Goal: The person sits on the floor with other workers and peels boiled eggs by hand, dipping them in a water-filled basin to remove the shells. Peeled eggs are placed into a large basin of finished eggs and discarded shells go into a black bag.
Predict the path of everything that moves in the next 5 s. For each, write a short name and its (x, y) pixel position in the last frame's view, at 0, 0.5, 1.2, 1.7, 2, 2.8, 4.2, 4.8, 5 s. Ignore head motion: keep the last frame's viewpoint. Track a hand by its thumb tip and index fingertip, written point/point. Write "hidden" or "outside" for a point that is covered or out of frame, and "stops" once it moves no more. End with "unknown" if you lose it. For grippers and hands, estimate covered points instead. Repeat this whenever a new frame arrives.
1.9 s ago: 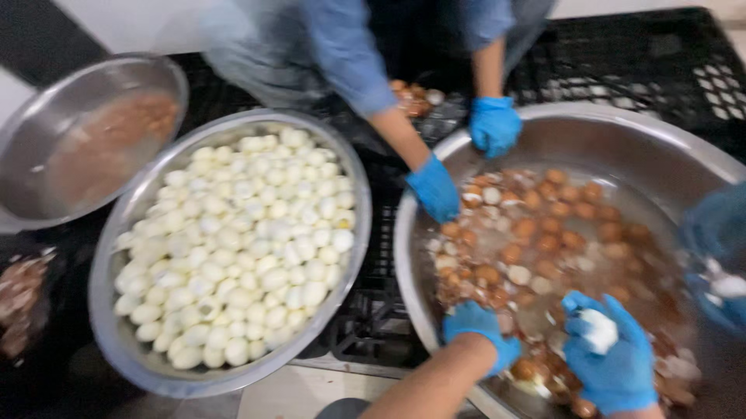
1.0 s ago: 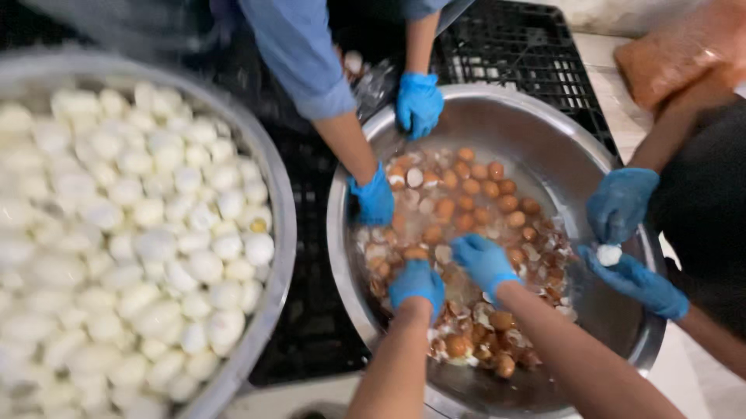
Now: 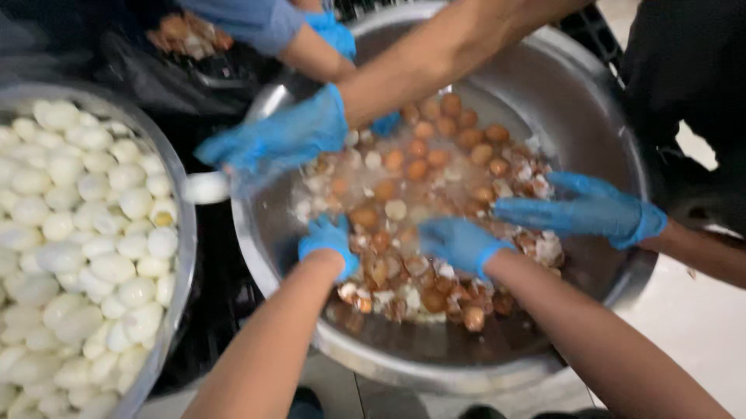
boiled egg: hidden hidden (365, 213) (356, 203) (338, 244) (382, 223) (373, 217) (385, 236) (386, 246)
left hand: (357, 256)/(340, 216) (379, 283)/(368, 257) (371, 230)/(373, 203) (371, 217)/(357, 206) (301, 185)/(294, 207) (381, 241)/(375, 197) (361, 225)/(379, 195) (381, 211)/(378, 183) (383, 213)/(382, 182)
right hand: (422, 252)/(422, 239) (435, 256)/(426, 244) (422, 280)/(423, 255) (362, 245)/(379, 199) (326, 258)/(324, 226) (400, 197)/(378, 228) (405, 216)/(396, 197) (392, 209)/(385, 204) (385, 222)/(379, 213)

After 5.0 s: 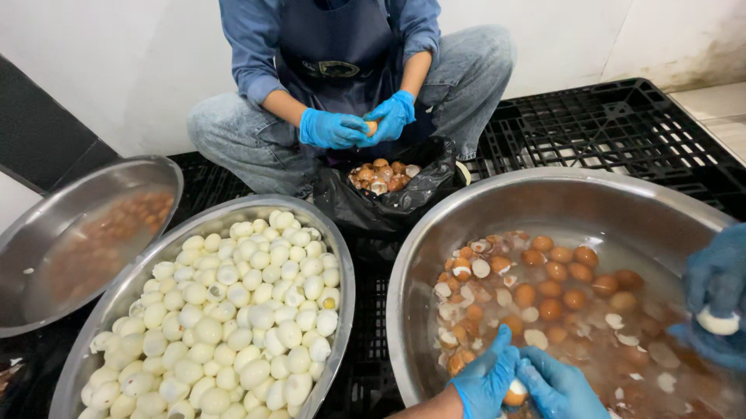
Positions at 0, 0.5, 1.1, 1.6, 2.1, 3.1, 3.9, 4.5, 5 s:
boiled egg: (514, 390) (512, 375) (526, 368) (522, 365) (532, 379) (510, 387) (508, 377) (508, 378) (521, 384)
left hand: (518, 354)/(512, 322) (506, 360)/(507, 343) (527, 372)/(526, 353) (524, 377)/(524, 350) (521, 390)/(527, 358) (496, 355)/(499, 359) (489, 347)/(503, 354) (491, 347)/(510, 364) (494, 362)/(488, 353)
right hand: (514, 363)/(505, 352) (546, 347)/(525, 364) (548, 359)/(520, 360) (535, 360)/(525, 360) (545, 353)/(534, 344) (527, 362)/(516, 367) (529, 362)/(515, 356) (530, 375)/(516, 350) (524, 371)/(510, 360)

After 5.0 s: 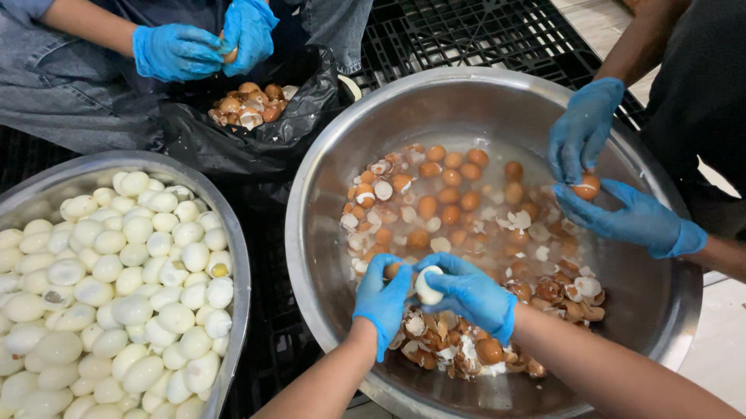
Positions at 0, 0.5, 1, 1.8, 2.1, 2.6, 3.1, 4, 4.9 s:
boiled egg: hidden hidden hidden hidden (390, 308) (422, 299) (420, 277) stops
left hand: (404, 273)/(398, 265) (415, 276)/(420, 260) (441, 294)/(429, 275) (204, 312)/(166, 300) (311, 252)/(294, 240) (418, 313)/(401, 262) (432, 294)/(421, 275) (428, 283)/(421, 270) (418, 272)/(429, 276)
right hand: (429, 274)/(417, 267) (436, 276)/(424, 258) (439, 257)/(427, 283) (449, 243)/(451, 233) (386, 327)/(383, 311) (431, 267)/(402, 296) (423, 277)/(420, 281) (432, 273)/(431, 275) (424, 272)/(422, 257)

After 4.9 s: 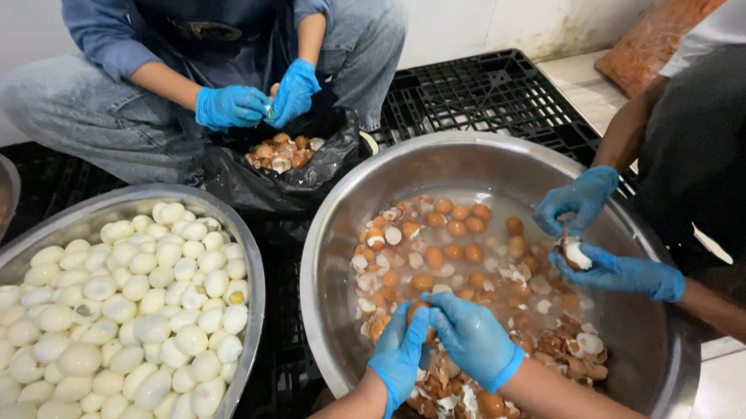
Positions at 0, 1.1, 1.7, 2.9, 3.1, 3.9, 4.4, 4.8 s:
boiled egg: (420, 318) (428, 336) (420, 321) (420, 323) (417, 319) (412, 314) (415, 325) (411, 318)
left hand: (423, 314)/(434, 320) (415, 315)/(434, 328) (408, 309)/(419, 313) (403, 306)/(419, 308) (400, 306)/(415, 313) (394, 308)/(406, 302) (398, 308)/(411, 316) (385, 302)/(407, 312)
right hand: (428, 314)/(427, 300) (428, 315)/(424, 305) (429, 317)/(422, 305) (432, 316)/(422, 310) (439, 314)/(421, 299) (419, 314)/(412, 298) (424, 310)/(416, 305) (435, 308)/(425, 292)

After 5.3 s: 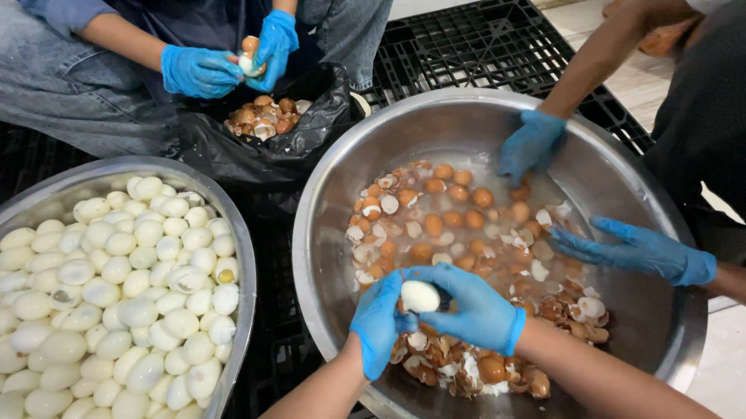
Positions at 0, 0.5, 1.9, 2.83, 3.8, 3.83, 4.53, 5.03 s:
boiled egg: hidden hidden (350, 354) hidden (420, 270) (422, 272) (411, 262) (419, 276)
left hand: (395, 280)/(413, 282) (433, 324)/(429, 288) outside/(521, 403) (188, 350)/(186, 349) (427, 246)/(413, 257) (426, 247)/(414, 258) (415, 262)/(407, 266) (406, 260)/(408, 260)
right hand: (427, 317)/(411, 276) (435, 286)/(422, 303) (362, 355)/(343, 329) (409, 282)/(399, 262) (434, 266)/(424, 259) (435, 268)/(427, 260) (418, 276)/(411, 268) (425, 259)/(412, 261)

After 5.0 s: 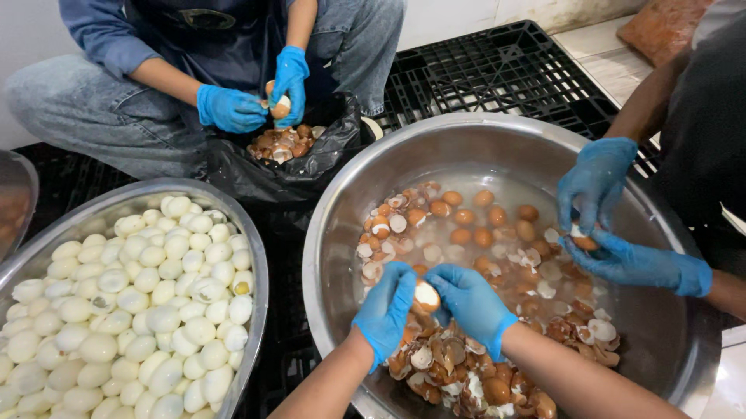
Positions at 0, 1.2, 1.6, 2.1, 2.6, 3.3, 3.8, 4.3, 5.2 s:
left hand: (411, 279)/(414, 280) (413, 286)/(413, 278) (398, 279)/(402, 269) (418, 286)/(416, 276) (409, 283)/(409, 268) (413, 282)/(413, 277) (391, 275)/(409, 284) (400, 279)/(413, 288) (395, 276)/(401, 266)
right hand: (432, 279)/(420, 281) (424, 280)/(415, 289) (436, 285)/(420, 276) (428, 275)/(415, 287) (426, 279)/(412, 282) (429, 275)/(415, 276) (430, 277)/(428, 275) (407, 316)/(404, 279) (424, 294)/(423, 263)

